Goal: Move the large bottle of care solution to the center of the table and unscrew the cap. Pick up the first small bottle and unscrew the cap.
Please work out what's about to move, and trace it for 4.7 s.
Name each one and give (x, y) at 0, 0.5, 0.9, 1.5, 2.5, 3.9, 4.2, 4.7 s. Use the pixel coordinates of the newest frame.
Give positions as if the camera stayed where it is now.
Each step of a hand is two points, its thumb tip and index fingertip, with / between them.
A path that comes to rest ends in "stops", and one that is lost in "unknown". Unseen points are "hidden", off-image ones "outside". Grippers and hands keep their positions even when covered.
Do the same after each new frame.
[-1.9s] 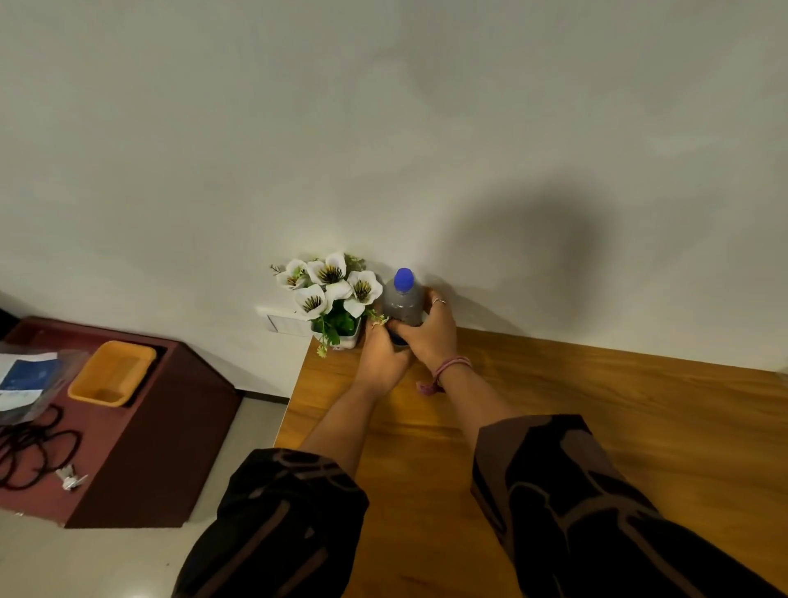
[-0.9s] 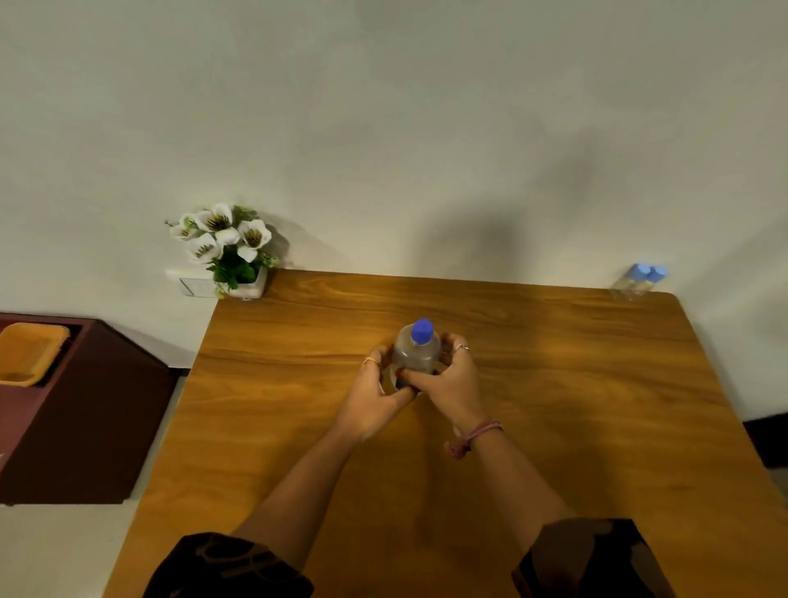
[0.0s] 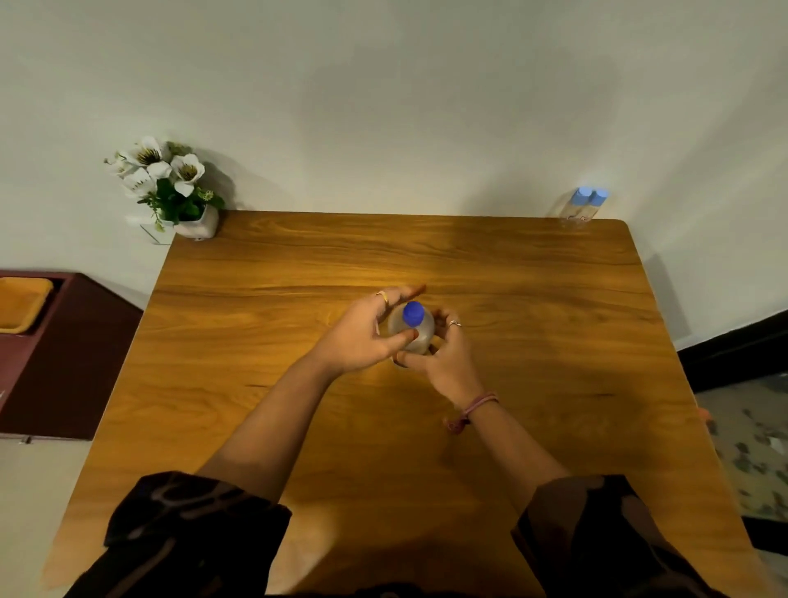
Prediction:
dark blue cap: (414, 313) (412, 312) (411, 315) (357, 323) (372, 356) stops
small clear bottle: (571, 213) (571, 213) (571, 213) (571, 213) (571, 213) (571, 213) (542, 220) (408, 192)
light blue cap: (581, 196) (581, 196) (581, 196) (581, 196) (581, 196) (581, 196) (553, 201) (426, 157)
left hand: (413, 334)/(420, 288) (435, 333)/(408, 286) (417, 320)/(420, 293) (367, 333)/(361, 311) (371, 376)/(358, 332) (441, 224)/(448, 208) (441, 223)/(447, 210) (424, 209)/(398, 171)
right hand: (392, 354)/(422, 315) (393, 355)/(417, 318) (391, 357)/(418, 318) (391, 357)/(421, 316) (414, 369)/(435, 308) (577, 192)/(591, 189) (551, 196)/(563, 195) (417, 155)/(422, 142)

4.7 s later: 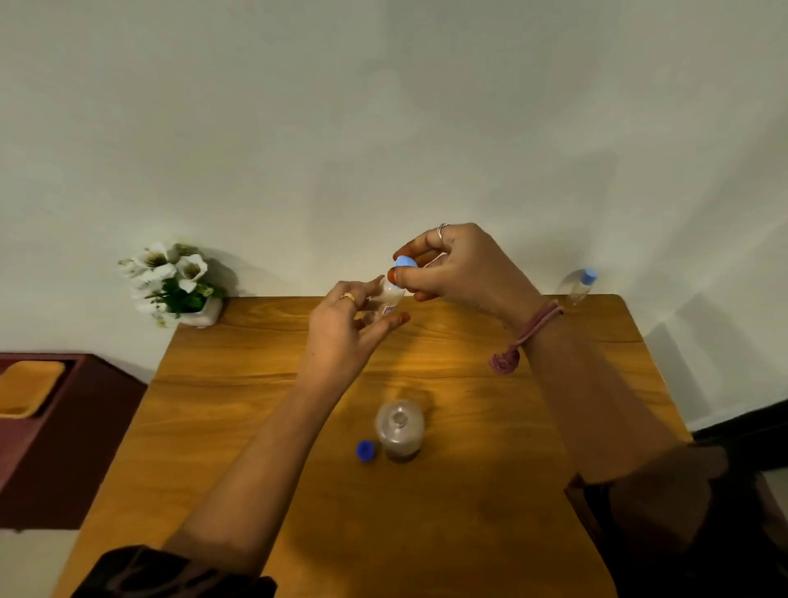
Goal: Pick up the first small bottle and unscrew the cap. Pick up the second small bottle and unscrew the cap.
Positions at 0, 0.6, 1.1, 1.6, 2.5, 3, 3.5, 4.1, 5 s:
small clear bottle: (389, 296) (249, 386) (236, 407) (245, 413) (304, 473) (345, 505) (350, 511) stops
light blue cap: (404, 266) (229, 359) (246, 365) (232, 391) (314, 448) (377, 509) stops
left hand: (403, 314)/(379, 278) (258, 408)/(241, 360) (252, 424)/(232, 387) (264, 432)/(244, 394) (316, 493)/(306, 456) (354, 520)/(344, 486) (356, 528)/(345, 490) (297, 456)/(302, 427) (389, 314)/(406, 295)
right hand: (390, 273)/(396, 257) (222, 369)/(198, 330) (181, 406)/(211, 336) (206, 416)/(206, 350) (314, 469)/(313, 426) (373, 523)/(384, 489) (376, 525)/(391, 492) (468, 489)/(460, 465) (578, 274)/(599, 267)

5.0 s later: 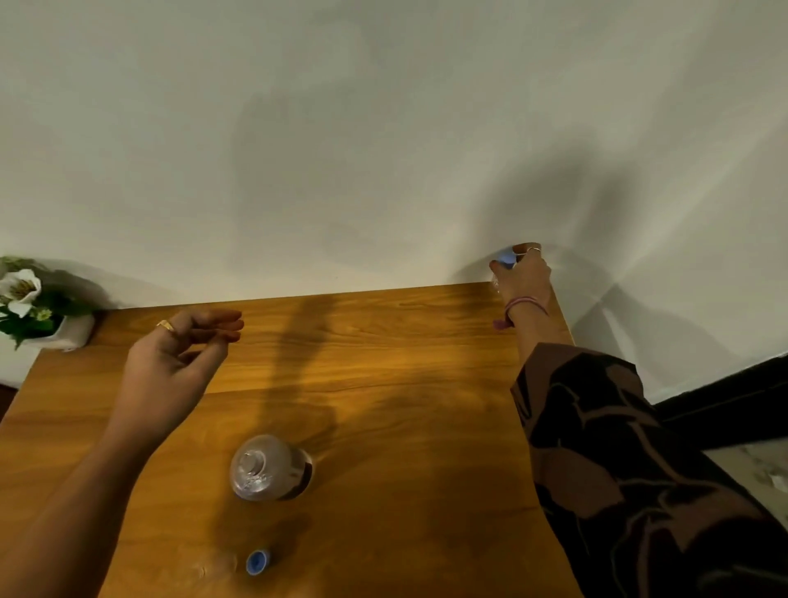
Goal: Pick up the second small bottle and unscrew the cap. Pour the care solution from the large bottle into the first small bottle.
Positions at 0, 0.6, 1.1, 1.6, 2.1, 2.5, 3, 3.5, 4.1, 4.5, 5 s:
small clear bottle: (212, 568) (212, 568) (212, 568) (212, 568) (212, 568) (212, 568) (212, 568) (212, 568) (212, 568) (212, 568) (199, 550)
small clear bottle: (497, 280) (340, 316) (90, 420) (49, 478) (112, 485) (199, 502) (301, 581) (312, 563) (301, 574) stops
light blue cap: (506, 258) (354, 282) (93, 371) (50, 439) (34, 493) (132, 518) (344, 551) (349, 562) (339, 575) stops
left hand: (227, 340)/(239, 317) (261, 355)/(259, 325) (114, 438)/(103, 383) (51, 501)/(55, 430) (125, 503)/(122, 438) (210, 529)/(207, 460) (318, 595)/(302, 550) (323, 571)/(310, 533) (309, 596)/(293, 517) outside/(165, 524) (224, 571)/(213, 540)
right hand: (492, 261)/(516, 251) (333, 293)/(352, 274) (31, 407)/(65, 361) outside (12, 519)/(28, 437) (152, 510)/(117, 491) (337, 558)/(351, 525) (348, 574)/(357, 530) (366, 583)/(357, 520) (253, 536)/(292, 428) (237, 507)/(285, 429)

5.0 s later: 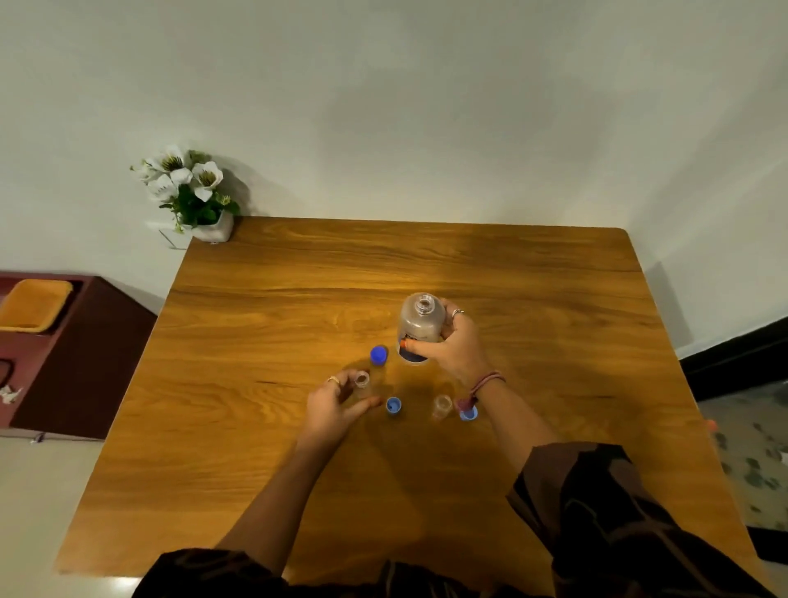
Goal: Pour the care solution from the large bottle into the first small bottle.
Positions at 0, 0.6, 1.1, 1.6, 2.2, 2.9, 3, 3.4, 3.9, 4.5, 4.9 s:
large clear solution bottle: (420, 327) (500, 177) outside outside outside outside outside outside outside stops
small clear bottle: (359, 385) (424, 132) (450, 16) outside outside outside outside outside outside outside outside
left hand: (380, 401)/(370, 380) (453, 160)/(420, 116) (490, 56)/outside (503, 40)/outside (506, 27)/outside (492, 28)/outside (490, 27)/outside (483, 26)/outside (488, 32)/outside (494, 29)/outside (495, 27)/outside
right hand: (402, 349)/(426, 306) (469, 196)/(501, 101) (533, 83)/outside (569, 45)/outside outside outside outside outside outside outside outside

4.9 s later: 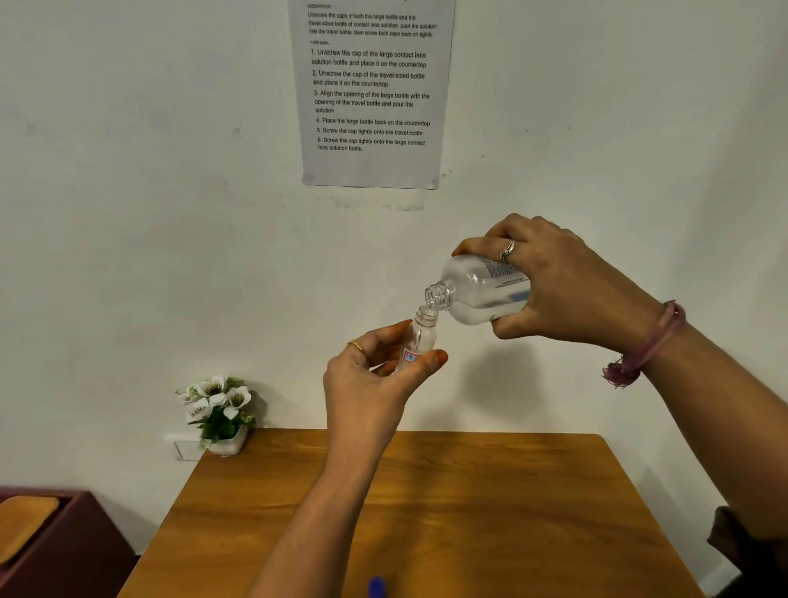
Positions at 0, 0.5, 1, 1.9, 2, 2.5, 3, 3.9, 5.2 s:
large clear solution bottle: (488, 289) (488, 290) (490, 290) (487, 289) (487, 291) (491, 291) (490, 290) (490, 289) (445, 419)
small clear bottle: (419, 340) (419, 341) (421, 343) (421, 342) (420, 342) (423, 342) (422, 342) (424, 342) (378, 437)
left hand: (441, 355)/(412, 325) (442, 356)/(412, 325) (446, 357)/(416, 328) (445, 355)/(416, 327) (446, 355)/(415, 328) (447, 353)/(420, 325) (448, 354)/(420, 326) (450, 354)/(422, 326) (400, 455)/(372, 421)
right hand: (490, 322)/(458, 248) (492, 323)/(458, 252) (495, 324)/(459, 254) (494, 323)/(455, 255) (493, 324)/(454, 256) (495, 325)/(456, 256) (496, 322)/(456, 255) (497, 321)/(458, 251) (429, 440)/(437, 373)

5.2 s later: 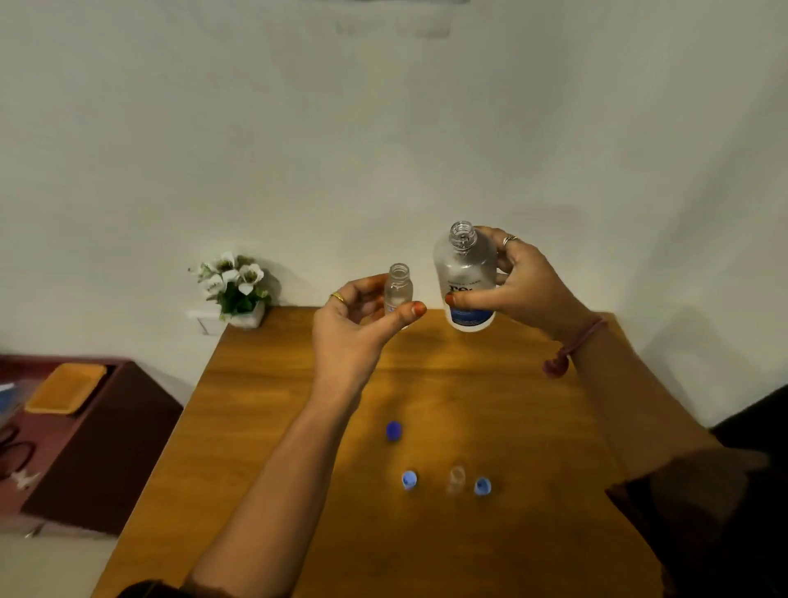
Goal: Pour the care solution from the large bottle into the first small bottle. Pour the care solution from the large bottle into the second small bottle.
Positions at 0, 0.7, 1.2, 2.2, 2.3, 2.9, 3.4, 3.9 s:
large clear solution bottle: (467, 279) (446, 376) (454, 379) (492, 381) (499, 381) (519, 373) (517, 252) (504, 127)
small clear bottle: (398, 293) (364, 460) (370, 475) (374, 473) (374, 473) (374, 473) (374, 473) hidden
small clear bottle: (456, 481) (456, 481) (456, 481) (456, 481) (456, 481) (458, 442) (444, 253) (416, 168)
left hand: (421, 309)/(390, 278) (378, 477)/(362, 447) (376, 491)/(366, 463) (463, 498)/(444, 433) (468, 500)/(452, 442) (481, 455)/(456, 431) (461, 283)/(432, 245) (437, 203)/(409, 173)
right hand: (450, 298)/(460, 232) (426, 390)/(458, 345) (431, 390)/(468, 353) (471, 396)/(500, 353) (480, 398)/(508, 354) (501, 389)/(524, 341) (490, 280)/(509, 201) (483, 182)/(473, 71)

